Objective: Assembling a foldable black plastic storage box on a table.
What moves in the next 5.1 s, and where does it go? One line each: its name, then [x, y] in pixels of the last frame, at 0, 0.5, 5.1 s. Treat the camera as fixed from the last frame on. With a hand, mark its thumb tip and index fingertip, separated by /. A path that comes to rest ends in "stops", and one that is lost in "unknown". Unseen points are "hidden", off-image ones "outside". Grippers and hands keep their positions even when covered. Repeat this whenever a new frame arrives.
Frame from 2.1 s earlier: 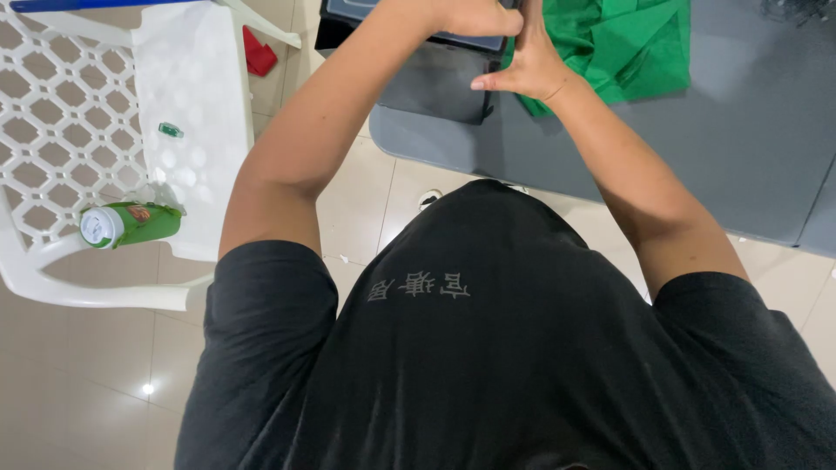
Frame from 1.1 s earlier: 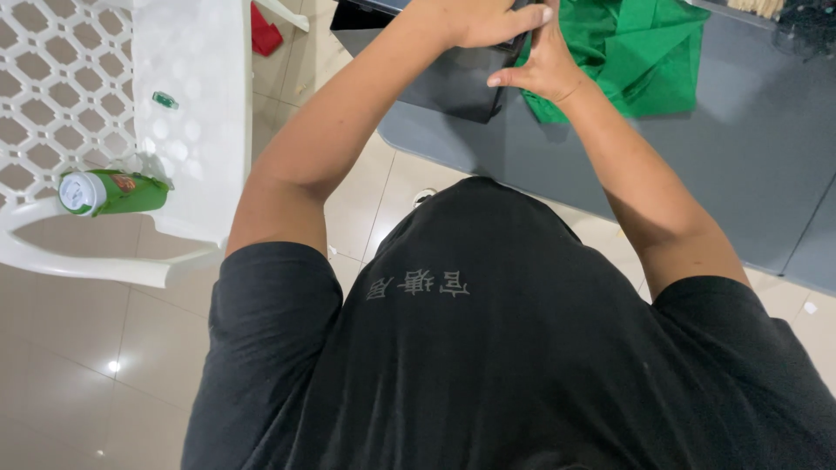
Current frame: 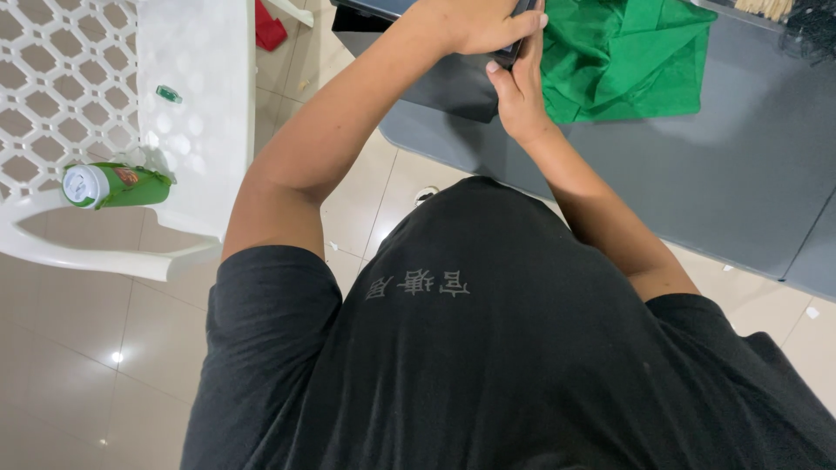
black plastic storage box with translucent lid: [441, 52] [437, 50] [536, 62]
left hand: [539, 22]/[509, 21] [533, 11]/[518, 15] [468, 35]/[452, 3]
right hand: [493, 64]/[532, 4] [494, 63]/outside [542, 86]/[569, 21]

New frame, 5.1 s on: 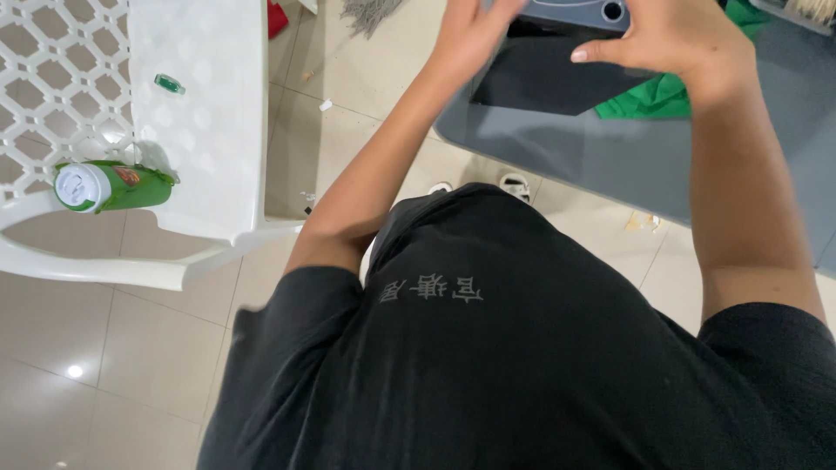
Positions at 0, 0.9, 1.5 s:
black plastic storage box with translucent lid: [575, 39] [545, 25] [540, 16]
left hand: [514, 13]/outside [469, 54]/[458, 13] [461, 45]/outside
right hand: [578, 63]/[604, 2] [575, 15]/outside [535, 77]/outside

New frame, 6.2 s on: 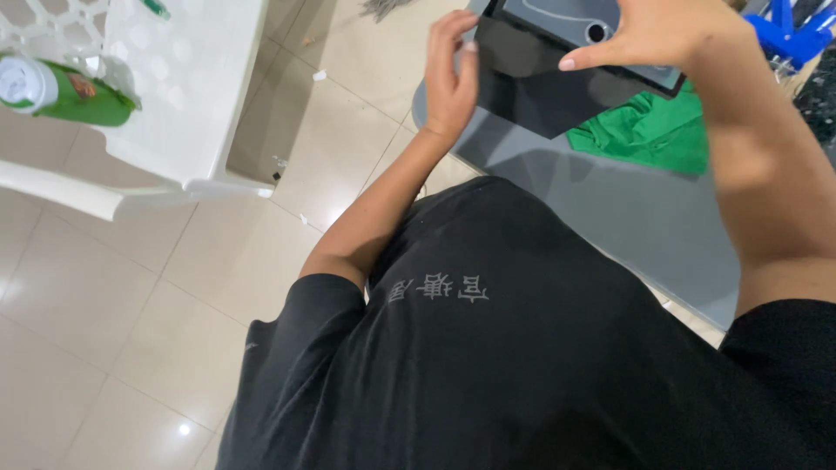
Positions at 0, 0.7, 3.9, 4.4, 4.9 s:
black plastic storage box with translucent lid: [575, 52] [569, 54] [549, 54] [538, 61] [554, 68]
left hand: [465, 40]/[470, 16] [487, 34]/[471, 18] unknown
right hand: [573, 66]/[609, 15] [563, 60]/[601, 22] [556, 128]/[659, 53] [559, 140]/[655, 48] [555, 132]/[650, 51]

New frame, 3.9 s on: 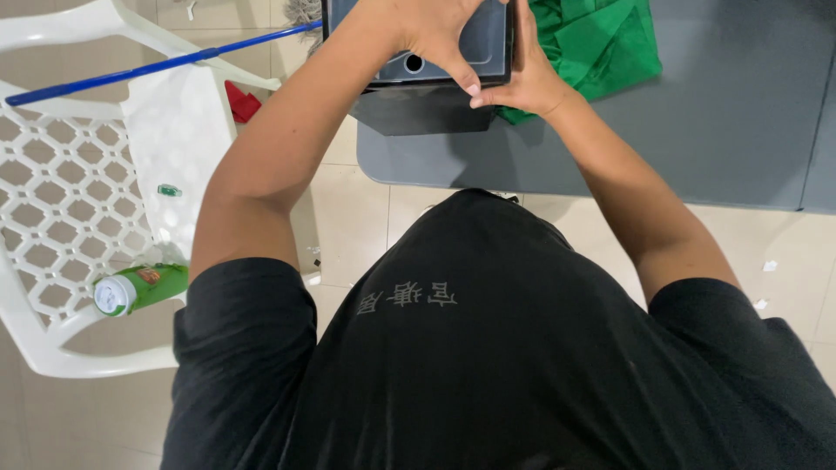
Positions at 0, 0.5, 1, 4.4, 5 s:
black plastic storage box with translucent lid: [425, 55] [422, 64] [429, 65] [452, 50] [428, 69]
right hand: [473, 108]/outside [485, 117]/outside [471, 113]/outside [539, 34]/outside [514, 46]/outside

